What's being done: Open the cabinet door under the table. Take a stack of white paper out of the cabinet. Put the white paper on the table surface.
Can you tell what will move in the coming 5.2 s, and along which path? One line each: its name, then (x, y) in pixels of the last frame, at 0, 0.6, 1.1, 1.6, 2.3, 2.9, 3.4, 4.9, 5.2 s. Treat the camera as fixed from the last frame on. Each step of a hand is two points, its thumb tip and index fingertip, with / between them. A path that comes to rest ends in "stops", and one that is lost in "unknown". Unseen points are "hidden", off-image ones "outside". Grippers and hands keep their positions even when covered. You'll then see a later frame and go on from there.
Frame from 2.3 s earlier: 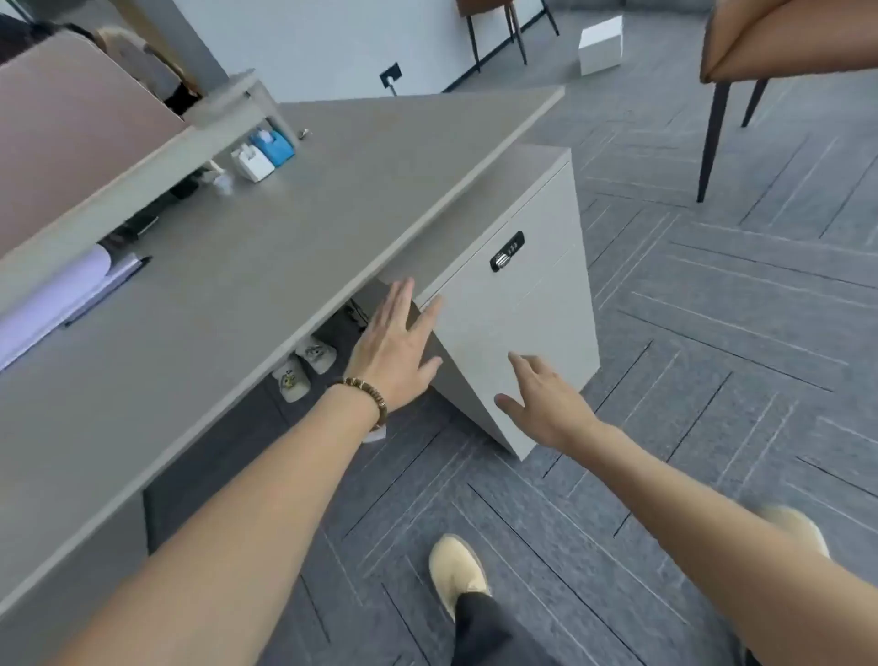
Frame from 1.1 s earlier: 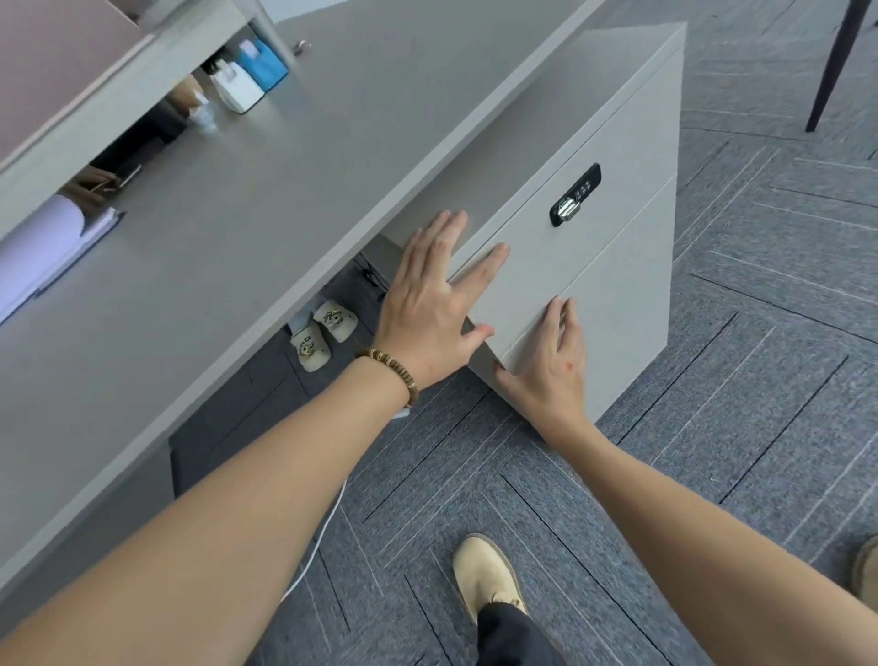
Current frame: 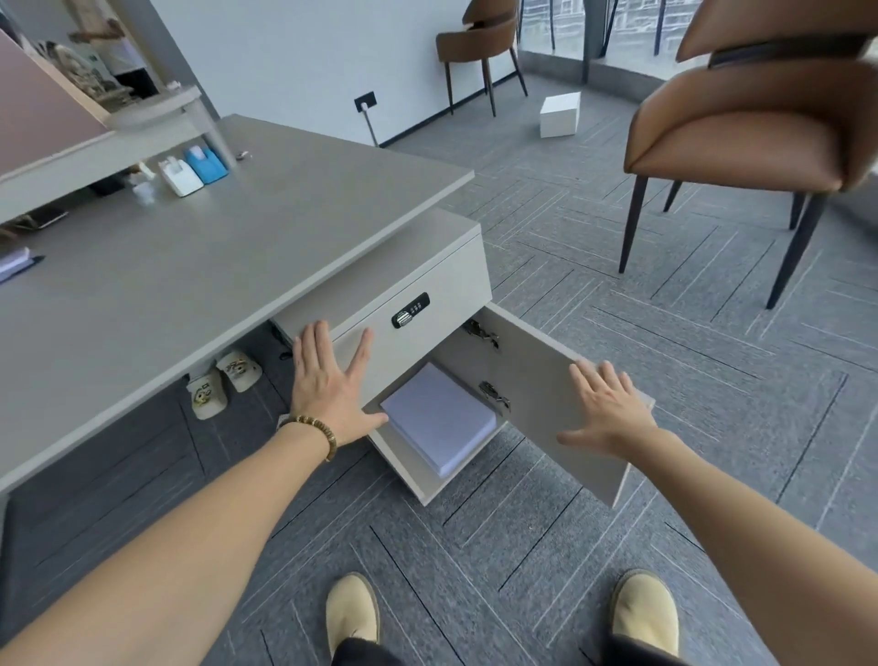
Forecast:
grey cabinet door: (556, 395) (578, 388) stops
stack of white paper: (438, 416) (438, 416) (438, 416) (438, 416) (438, 413) (448, 434) (453, 435) hidden hidden
left hand: (392, 413)/(364, 323) (424, 411)/(395, 367) (453, 442)/(428, 424) (458, 456)/(425, 443) (469, 452)/(429, 452) (453, 467)/(424, 477) (457, 475)/(447, 471) (192, 554)/(139, 383) unknown
right hand: (553, 434)/(574, 361) (509, 405)/(514, 370) (479, 428)/(483, 406) (479, 426)/(485, 407) (480, 431)/(492, 412) (477, 439)/(490, 443) (485, 454)/(488, 446) (473, 399)/(480, 257) unknown

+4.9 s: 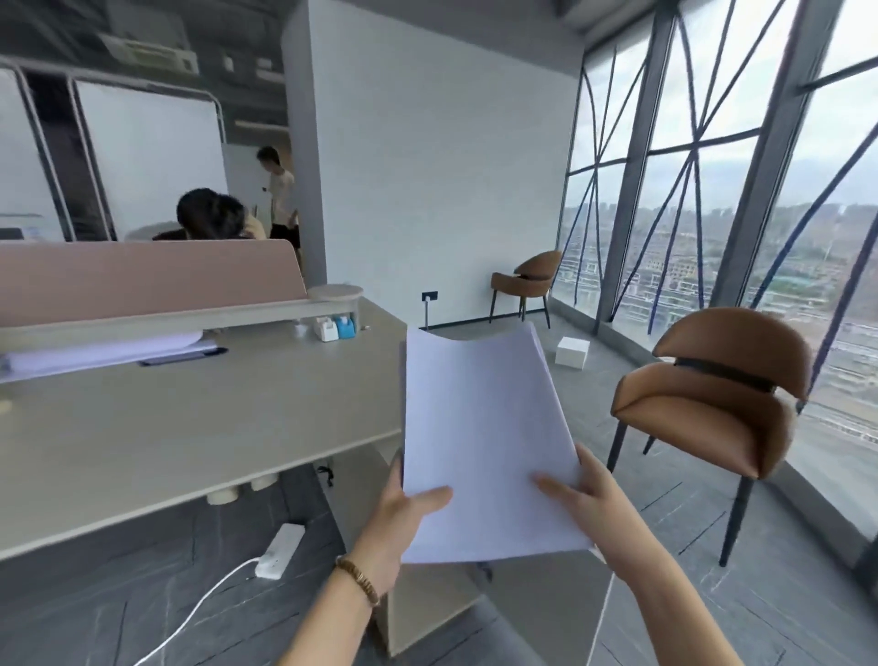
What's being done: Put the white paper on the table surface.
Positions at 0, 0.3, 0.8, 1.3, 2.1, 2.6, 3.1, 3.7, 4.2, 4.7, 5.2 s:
stack of white paper: (483, 446) (426, 395) (330, 378) (237, 381) (300, 322) (290, 349) (292, 349) (288, 350) (328, 357) (373, 353) (384, 351)
left hand: (452, 496)/(438, 449) (370, 430)/(364, 400) (269, 385)/(274, 368) (184, 393)/(187, 374) (266, 350)/(260, 335) (263, 369)/(252, 361) (272, 372)/(263, 362) (275, 396)/(268, 387) (317, 385)/(307, 370) (366, 371)/(359, 360) (375, 355)/(361, 357)
right hand: (531, 476)/(535, 446) (492, 424)/(489, 392) (385, 396)/(389, 370) (290, 377)/(288, 371) (333, 337)/(335, 322) (323, 337)/(328, 330) (321, 334)/(325, 325) (317, 363)/(323, 347) (352, 358)/(367, 342) (405, 356)/(396, 347) (410, 353)/(402, 348)

